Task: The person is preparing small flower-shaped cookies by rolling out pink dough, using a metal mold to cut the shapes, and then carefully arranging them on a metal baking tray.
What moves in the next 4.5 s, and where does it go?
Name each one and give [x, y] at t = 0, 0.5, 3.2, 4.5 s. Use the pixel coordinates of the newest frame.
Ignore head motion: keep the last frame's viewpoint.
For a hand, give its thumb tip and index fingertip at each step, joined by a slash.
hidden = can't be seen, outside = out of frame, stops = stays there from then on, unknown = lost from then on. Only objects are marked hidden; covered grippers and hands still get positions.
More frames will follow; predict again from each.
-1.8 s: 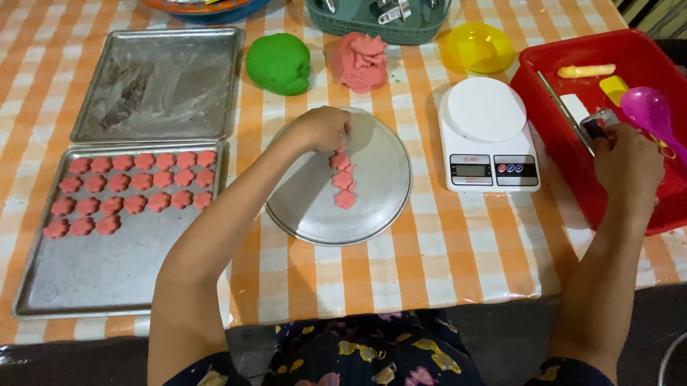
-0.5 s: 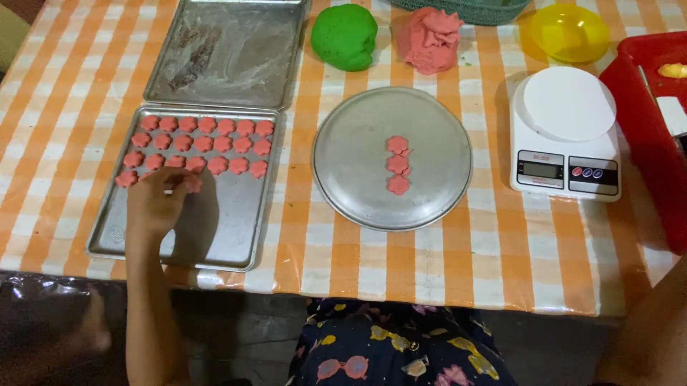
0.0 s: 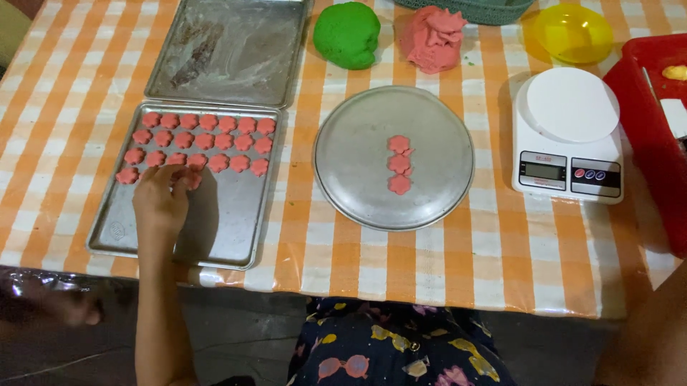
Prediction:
pink flower-shaped cookie: [398, 144] [398, 144] [213, 187] [216, 188]
left hand: [184, 177]/[186, 172] [259, 168]/[258, 148] [203, 183]/[211, 184] [409, 134]/[413, 134]

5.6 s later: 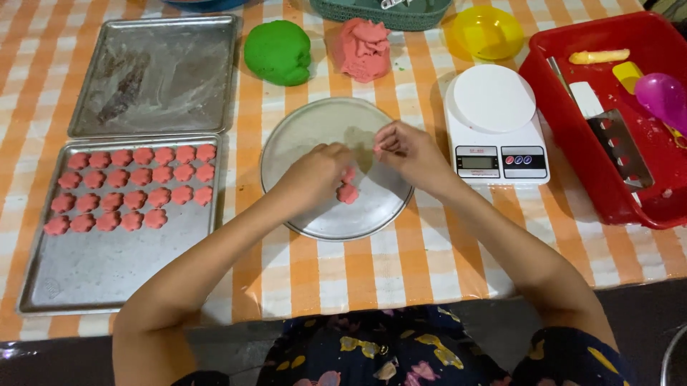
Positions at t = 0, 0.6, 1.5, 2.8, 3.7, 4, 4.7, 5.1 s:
pink flower-shaped cookie: [348, 175] [349, 175] [183, 216] [182, 214] [180, 215] [180, 215] [180, 215] hidden
pink flower-shaped cookie: [347, 194] [347, 194] [347, 194] [347, 194] hidden hidden [351, 196] [266, 185]
left hand: [344, 176]/[353, 175] [346, 168]/[354, 158] [172, 214]/[177, 205] [174, 211]/[178, 207] [344, 198]/[354, 191] [353, 191]/[356, 186] [351, 195]/[349, 191] [263, 183]/[276, 186]
right hand: [376, 156]/[376, 141] [373, 163]/[373, 156] [373, 162]/[371, 156] [375, 163]/[372, 157] [373, 167]/[368, 164] [379, 169]/[369, 163] [382, 171]/[370, 162] [376, 166]/[370, 164]

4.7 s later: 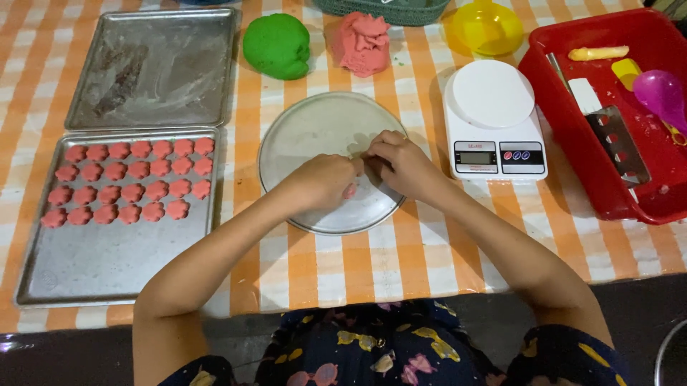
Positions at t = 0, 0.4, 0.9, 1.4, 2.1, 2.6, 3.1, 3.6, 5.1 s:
pink flower-shaped cookie: [349, 191] [264, 179] [199, 212] [196, 211] stops
left hand: [349, 190]/[347, 186] [260, 178]/[273, 180] [194, 205]/[197, 201] [192, 207]/[195, 201] [191, 219]/[194, 202] [178, 213]/[179, 200] [208, 205]/[206, 184] [379, 59]/[388, 15] outside/[263, 12]
right hand: [380, 166]/[368, 158] [374, 161]/[368, 159] [373, 160]/[369, 161] [373, 160]/[367, 160] [373, 162]/[368, 161] [375, 160]/[363, 157] [372, 157]/[364, 156] [363, 171]/[357, 174] [544, 174]/[510, 155]

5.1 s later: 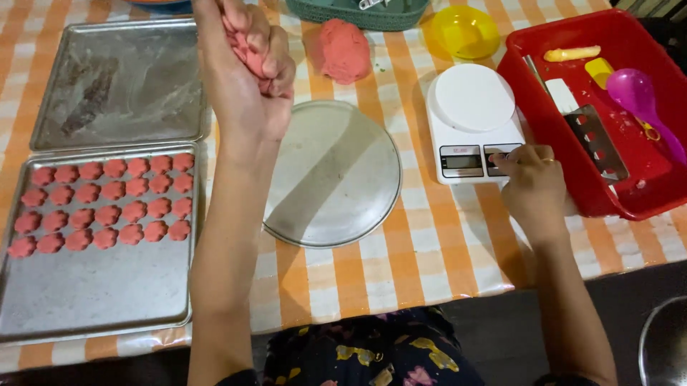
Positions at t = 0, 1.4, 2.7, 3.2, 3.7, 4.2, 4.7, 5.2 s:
small portion of pink dough: [249, 51] [351, 104] [214, 93] [210, 89] [214, 89] [212, 92] [203, 85] [223, 78]
left hand: outside/[240, 30] [339, 61]/[335, 91] outside/[179, 62] outside/[175, 62] outside/[184, 64] outside/[177, 67] outside/[162, 62] outside/[194, 55]
right hand: [530, 175]/[497, 158] [367, 70]/[335, 97] [343, 55]/[375, 31] [358, 61]/[350, 45] [353, 49]/[369, 47] [365, 72]/[358, 64] [369, 79]/[369, 81] [363, 78]/[369, 87]

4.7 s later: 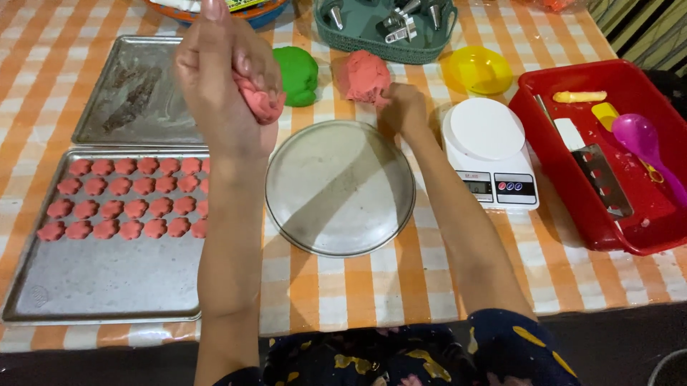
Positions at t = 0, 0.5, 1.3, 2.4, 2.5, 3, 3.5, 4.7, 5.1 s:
small portion of pink dough: [261, 99] [275, 95] hidden [499, 123] [499, 122] [499, 122] [499, 122] hidden [355, 140]
left hand: [212, 5]/[244, 76] [245, 12]/[265, 73] [322, 58]/[341, 26] [148, 25]/outside [100, 43]/outside [86, 72]/[105, 2] [102, 39]/outside [182, 35]/[169, 1] [377, 64]/[400, 41]
right hand: [391, 108]/[390, 109] [386, 107]/[391, 115] [347, 92]/[339, 60] [530, 115]/[514, 112] [529, 163]/[512, 170] [528, 230]/[516, 195] [534, 216]/[504, 189] [494, 74]/[486, 92] [372, 123]/[363, 82]

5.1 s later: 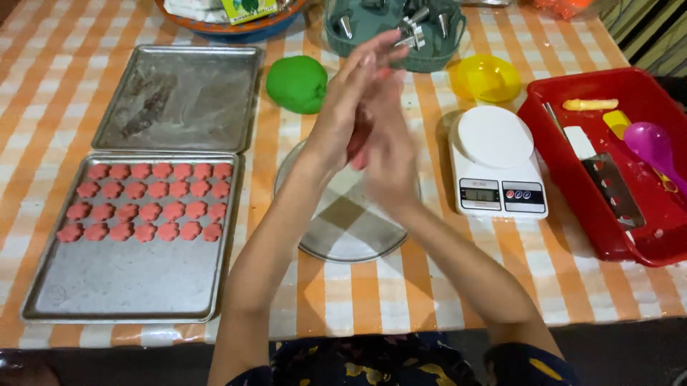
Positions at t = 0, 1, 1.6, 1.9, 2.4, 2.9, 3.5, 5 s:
small portion of pink dough: [360, 139] [387, 130] [355, 123] [388, 140] [400, 133] [395, 138] hidden [364, 186]
left hand: [379, 64]/[402, 42] [384, 105]/[399, 86] [345, 76]/[361, 64] [361, 80]/[385, 69] [396, 94]/[410, 72] [351, 88]/[343, 36] [356, 233]/[317, 188] [350, 231]/[317, 188]
right hand: [375, 122]/[366, 81] [415, 111]/[461, 59] [360, 126]/[361, 78] [412, 78]/[377, 128] [444, 66]/[403, 45] [426, 83]/[381, 120] [316, 169]/[315, 141] [358, 190]/[354, 159]

